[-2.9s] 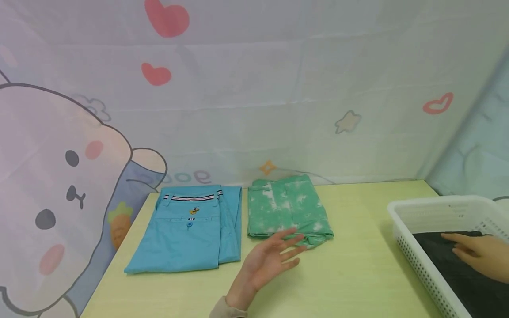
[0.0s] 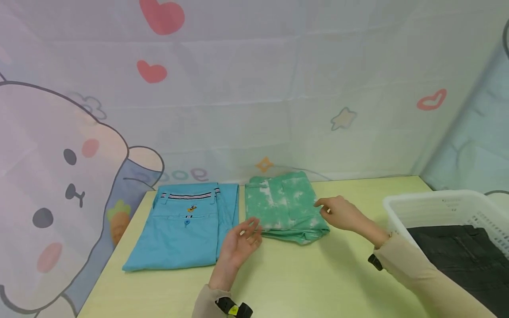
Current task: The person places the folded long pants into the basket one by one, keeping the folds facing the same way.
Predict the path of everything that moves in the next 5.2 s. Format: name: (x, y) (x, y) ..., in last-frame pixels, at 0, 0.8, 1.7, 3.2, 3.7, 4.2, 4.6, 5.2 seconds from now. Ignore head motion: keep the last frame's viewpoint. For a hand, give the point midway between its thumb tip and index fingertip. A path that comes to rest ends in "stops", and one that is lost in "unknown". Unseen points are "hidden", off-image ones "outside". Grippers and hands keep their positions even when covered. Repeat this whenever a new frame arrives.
left hand: (250, 217) (246, 210) (244, 210) (241, 212) (243, 213) (246, 211) stops

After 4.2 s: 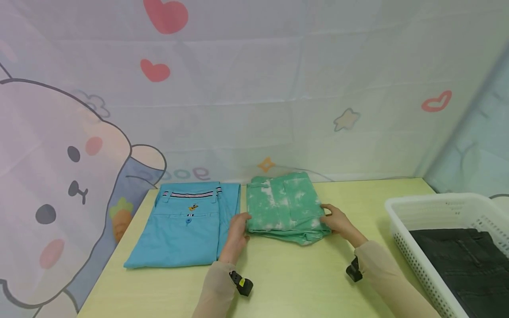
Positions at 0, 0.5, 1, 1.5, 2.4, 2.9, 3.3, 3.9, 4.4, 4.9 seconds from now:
folded green tie-dye pants: (285, 206) (285, 206) (286, 206) (286, 210) (288, 218) stops
left hand: (248, 211) (248, 214) (249, 214) (247, 218) (248, 227) (249, 228) (249, 229) (249, 230) (243, 238) (254, 245)
right hand: (315, 209) (316, 209) (316, 211) (316, 214) (319, 223) (319, 224) (320, 224) (320, 223) (318, 213) (315, 204)

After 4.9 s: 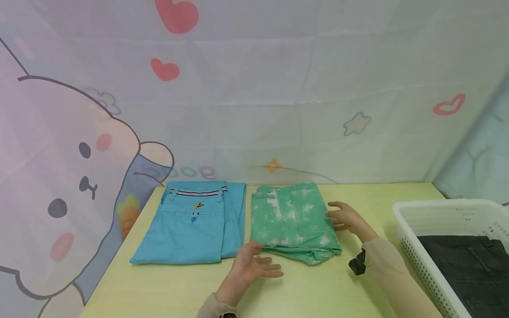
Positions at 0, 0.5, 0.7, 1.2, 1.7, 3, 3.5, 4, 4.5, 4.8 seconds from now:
left hand: (258, 246) (260, 241) (259, 239) (253, 232) (251, 228) (247, 218) (247, 224) (245, 232) (252, 234) (255, 235)
right hand: (321, 206) (319, 210) (319, 211) (319, 217) (315, 226) (302, 241) (307, 237) (325, 213) (327, 208) (323, 211)

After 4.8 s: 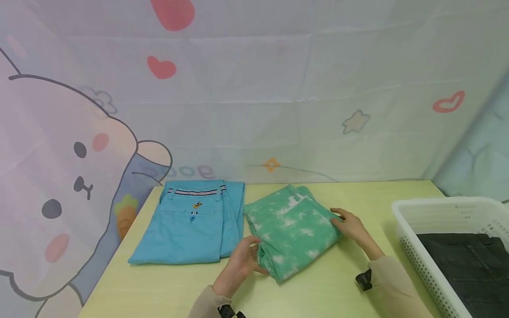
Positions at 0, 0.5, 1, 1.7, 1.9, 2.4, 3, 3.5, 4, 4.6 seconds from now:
left hand: (254, 235) (252, 231) (249, 226) (244, 224) (244, 225) (244, 225) (247, 224) (246, 228) stops
right hand: (322, 209) (323, 217) (325, 225) (325, 230) (325, 230) (325, 229) (326, 228) (326, 232) stops

